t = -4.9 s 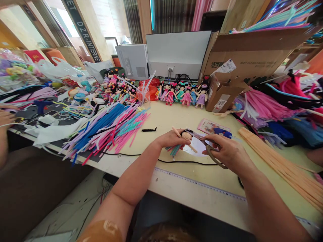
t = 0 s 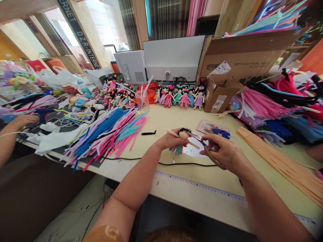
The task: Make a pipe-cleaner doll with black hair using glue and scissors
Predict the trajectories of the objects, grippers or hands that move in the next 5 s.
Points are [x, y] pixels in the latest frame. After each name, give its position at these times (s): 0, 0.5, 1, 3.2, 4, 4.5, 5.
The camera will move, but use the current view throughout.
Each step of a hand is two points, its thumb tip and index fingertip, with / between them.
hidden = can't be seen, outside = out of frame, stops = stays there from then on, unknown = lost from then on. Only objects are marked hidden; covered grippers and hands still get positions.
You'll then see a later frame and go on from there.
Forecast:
large scissors with olive-grey handles: [206, 146] [206, 146] [207, 146] hidden [230, 81] [223, 84] [226, 85]

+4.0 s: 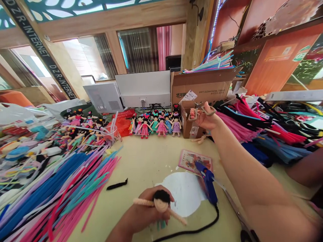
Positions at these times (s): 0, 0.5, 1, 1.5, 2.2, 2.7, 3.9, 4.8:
pipe-cleaner doll with black hair and teal-pink skirt: [161, 208] [160, 206] [159, 200] [157, 186] [157, 198] [156, 187] [149, 196] [149, 196]
large scissors with olive-grey handles: [199, 112] [194, 115] [196, 119] [233, 176] [196, 119] [201, 138] outside outside
left hand: [171, 214]/[170, 202] [172, 216]/[169, 204] [168, 211]/[167, 198] [167, 199]/[165, 186] [166, 205]/[165, 193] [164, 196]/[162, 185] [150, 191]/[141, 172] [192, 223]/[188, 225]
right hand: [201, 103]/[193, 108] [194, 111]/[187, 110] [194, 117]/[188, 115] [218, 169]/[217, 159] [193, 113]/[189, 114] [200, 141]/[197, 131] outside/[224, 226] outside/[232, 238]

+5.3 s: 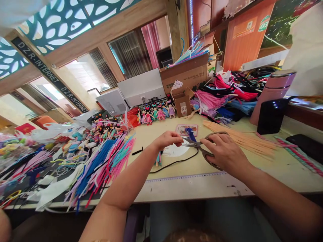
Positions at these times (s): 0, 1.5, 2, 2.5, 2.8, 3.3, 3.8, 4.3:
large scissors with olive-grey handles: [200, 147] hidden hidden [236, 145] [239, 150] stops
left hand: [184, 140]/[183, 143] [181, 95]/[180, 93] [179, 93]/[178, 86] [165, 114]/[163, 113] [158, 113]/[157, 113] [147, 117]/[146, 116] [148, 121]/[146, 121] [151, 125]/[149, 125]

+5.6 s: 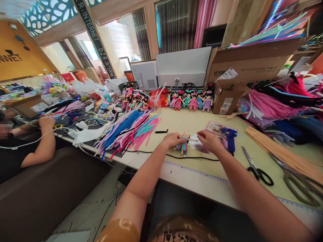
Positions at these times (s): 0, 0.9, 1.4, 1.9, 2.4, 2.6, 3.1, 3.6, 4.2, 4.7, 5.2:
pipe-cleaner doll with black hair and teal-pink skirt: [183, 145] [193, 134] [195, 137] [192, 134] [190, 134] [191, 135] [191, 138] [188, 145] stops
left hand: [186, 140]/[178, 144] [195, 133]/[190, 128] [196, 137]/[194, 134] [196, 135]/[193, 134] [195, 135]/[192, 133] [197, 137]/[195, 134] [196, 136]/[194, 135] [186, 137]/[185, 140] [164, 131]/[164, 132] [147, 124]/[146, 123] [128, 130]/[130, 128]
right hand: [198, 136]/[196, 135] [198, 133]/[196, 134] [196, 135]/[196, 136] [201, 129]/[198, 129] [202, 129]/[197, 135] [203, 128]/[199, 135] [198, 134]/[197, 137] [195, 140]/[195, 144] stops

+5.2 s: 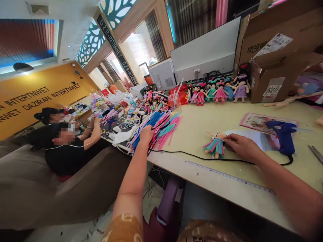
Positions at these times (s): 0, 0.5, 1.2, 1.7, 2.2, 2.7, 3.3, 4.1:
pipe-cleaner doll with black hair and teal-pink skirt: [216, 145] [217, 145] [217, 145] [217, 145] [217, 144] [213, 144] [210, 141] [211, 139]
long black pipe cleaner: hidden [152, 115] [156, 122] [157, 117] [160, 115] [163, 113] [204, 122] [243, 158]
left hand: [151, 130]/[153, 129] [143, 125]/[143, 127] [146, 129]/[147, 124] [149, 121]/[149, 122] unknown
right hand: [225, 140]/[224, 142] [225, 140]/[224, 142] [225, 140]/[224, 142] [225, 140]/[224, 142] [225, 140]/[224, 142] [224, 140]/[223, 141] [220, 133]/[218, 129] [234, 133]/[235, 139]

